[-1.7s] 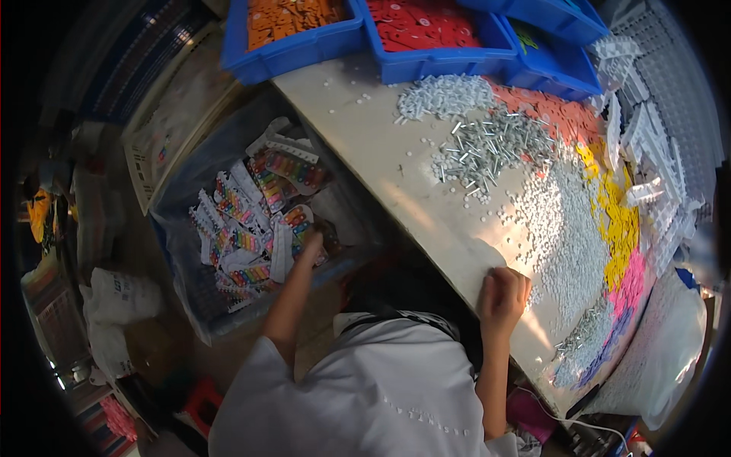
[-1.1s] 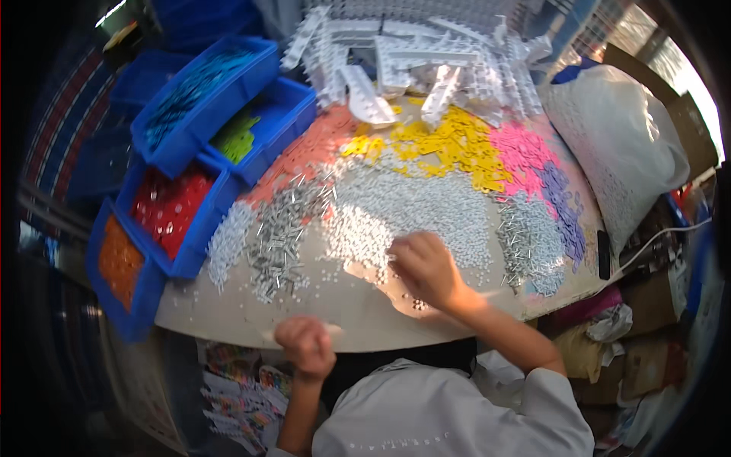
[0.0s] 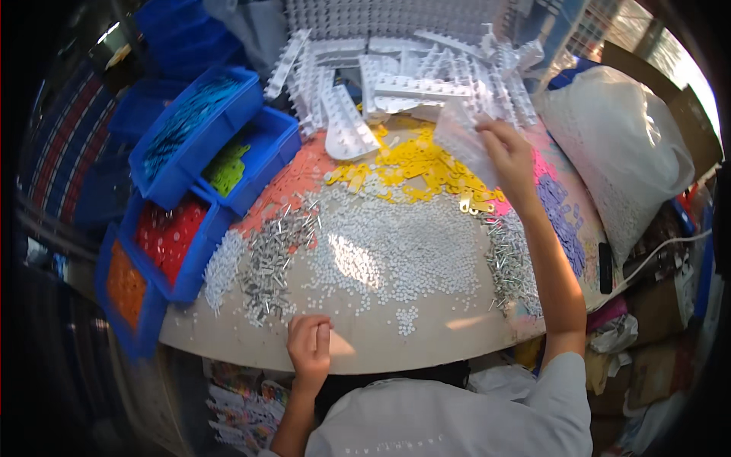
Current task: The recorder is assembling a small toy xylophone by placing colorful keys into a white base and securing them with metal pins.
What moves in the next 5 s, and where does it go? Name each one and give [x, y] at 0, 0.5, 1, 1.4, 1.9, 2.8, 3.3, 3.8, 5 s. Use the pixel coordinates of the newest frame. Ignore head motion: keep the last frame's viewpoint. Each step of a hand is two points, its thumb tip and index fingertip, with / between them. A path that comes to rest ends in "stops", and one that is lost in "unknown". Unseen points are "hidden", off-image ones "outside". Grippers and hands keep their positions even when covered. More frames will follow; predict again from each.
white plastic xylophone base: [466, 139] [465, 242] [460, 268] [449, 274] [414, 287] [394, 303] stops
left hand: [324, 325]/[325, 322] [546, 400]/[506, 394] [629, 408]/[605, 410] [620, 412]/[589, 411] [579, 379]/[548, 379] [386, 341]/[382, 314] [283, 295]/[283, 290] [285, 293]/[283, 291] [381, 268]/[379, 258]
right hand: [485, 137]/[480, 133] [510, 275]/[511, 295] [500, 286]/[500, 303] [487, 296]/[485, 310] [445, 316]/[442, 323] [498, 275]/[501, 268] [499, 265]/[502, 260] [423, 279]/[422, 271] [487, 223]/[488, 218]

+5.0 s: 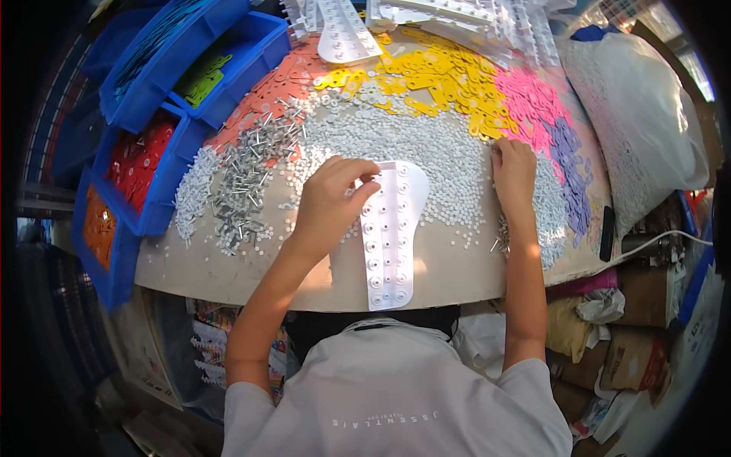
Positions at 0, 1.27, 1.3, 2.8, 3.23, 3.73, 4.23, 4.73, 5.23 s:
left hand: [373, 187]/[372, 175] [257, 189]/[254, 189] [259, 189]/[256, 188] [269, 194]/[264, 183] [258, 195]/[257, 187] [370, 248]/[363, 240] [389, 261]/[388, 253] [283, 226]/[280, 221] [263, 227]/[261, 217]
right hand: [495, 154]/[497, 148] [397, 211]/[395, 204] [396, 213]/[394, 205] [505, 160]/[505, 151] [400, 242]/[402, 235] [455, 207]/[455, 191] [501, 193]/[508, 177] [505, 190]/[510, 187] [440, 243]/[443, 236]

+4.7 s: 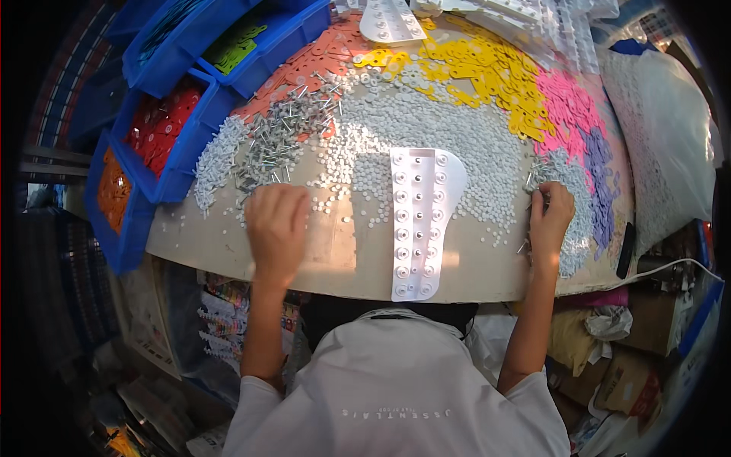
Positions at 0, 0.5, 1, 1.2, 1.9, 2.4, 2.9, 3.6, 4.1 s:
left hand: [310, 204]/[308, 199] [288, 204]/[287, 193] [384, 270]/[384, 261] [401, 278]/[396, 270] [413, 306]/[415, 284] [411, 151]/[403, 148] [397, 97]/[394, 95] [390, 103]/[389, 98] [404, 161]/[402, 159]
right hand: [537, 192]/[542, 190] [470, 238]/[475, 232] [421, 276]/[422, 271] [422, 278]/[420, 271] [432, 268]/[427, 257] [469, 176]/[470, 165] [411, 100]/[416, 96] [434, 111]/[436, 104] [449, 163]/[447, 161]

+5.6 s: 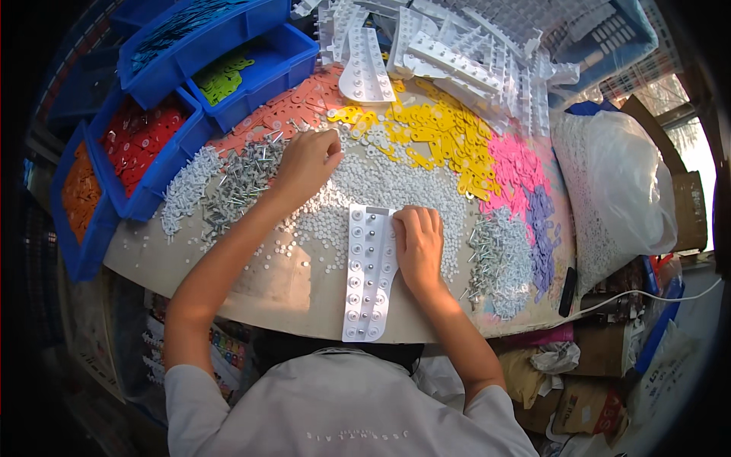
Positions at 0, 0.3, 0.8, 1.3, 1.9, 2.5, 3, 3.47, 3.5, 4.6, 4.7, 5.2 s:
left hand: [338, 158]/[331, 154] [348, 199]/[349, 189] [329, 231]/[331, 222] [324, 246]/[327, 236] [331, 266]/[333, 257] [327, 273]/[329, 265] [329, 277]/[330, 269] [332, 281]/[333, 273] [331, 281]/[333, 273] [326, 277]/[329, 269] [324, 277]/[328, 270] [347, 253]/[346, 246]
right hand: [397, 225]/[397, 216] [394, 232]/[391, 219] [414, 217]/[414, 202] [436, 154]/[435, 149] [433, 209]/[436, 205] [418, 221]/[423, 219] [395, 220]/[400, 217] [398, 227]/[395, 218] [398, 228]/[394, 219] [397, 141]/[398, 136] [387, 144]/[390, 141] [404, 211]/[406, 205]

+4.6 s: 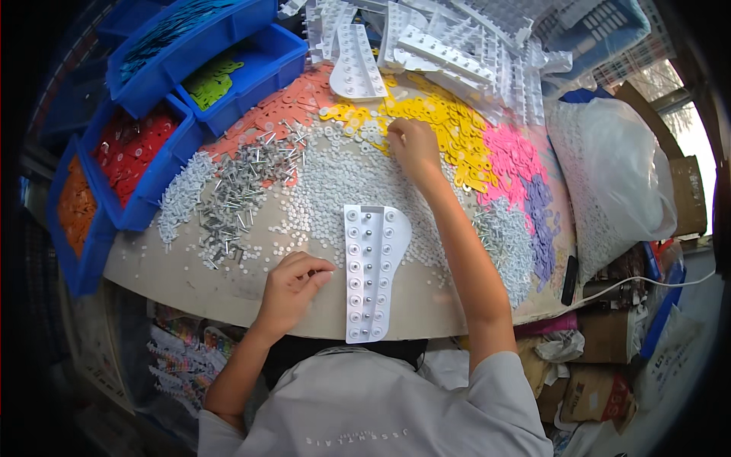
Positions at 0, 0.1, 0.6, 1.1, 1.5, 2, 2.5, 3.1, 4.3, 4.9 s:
left hand: [325, 276]/[329, 268] [324, 276]/[327, 269] [345, 251]/[344, 244] [355, 232]/[354, 225] [353, 239]/[352, 231] [351, 169]/[351, 164] [364, 152]/[361, 148] [352, 235]/[354, 227] [353, 259]/[349, 251] [354, 256]/[353, 249]
right hand: [391, 136]/[391, 131] [381, 140]/[384, 136] [401, 205]/[402, 199] [393, 233]/[395, 226] [392, 235]/[395, 231] [399, 231]/[401, 228] [395, 156]/[395, 150] [388, 163]/[388, 159] [391, 253]/[392, 246] [388, 257]/[388, 247]

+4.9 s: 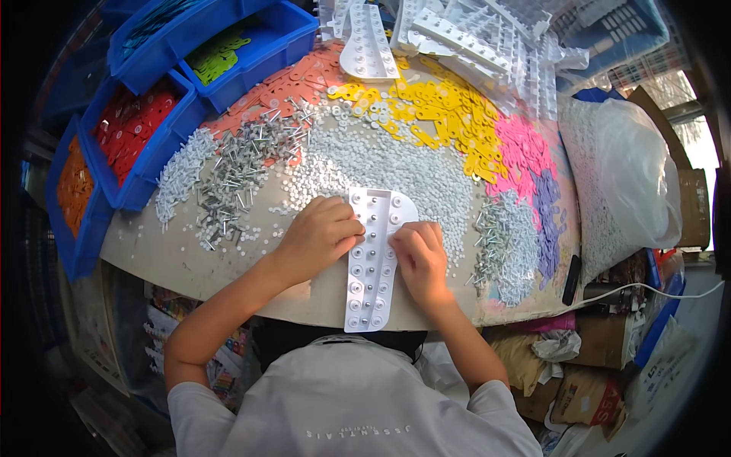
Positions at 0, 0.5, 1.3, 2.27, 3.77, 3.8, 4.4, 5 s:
left hand: [357, 241]/[357, 234] [346, 167]/[342, 162] [333, 123]/[324, 118] [309, 215]/[317, 205] [357, 258]/[356, 252] [355, 258]/[355, 251] [332, 137]/[335, 131] [333, 97]/[333, 95]
right hand: [393, 244]/[393, 234] [406, 192]/[409, 188] [354, 125]/[352, 121] [354, 121]/[353, 117] [391, 259]/[396, 253] [392, 259]/[395, 252] [407, 178]/[408, 173] [387, 114]/[389, 110]

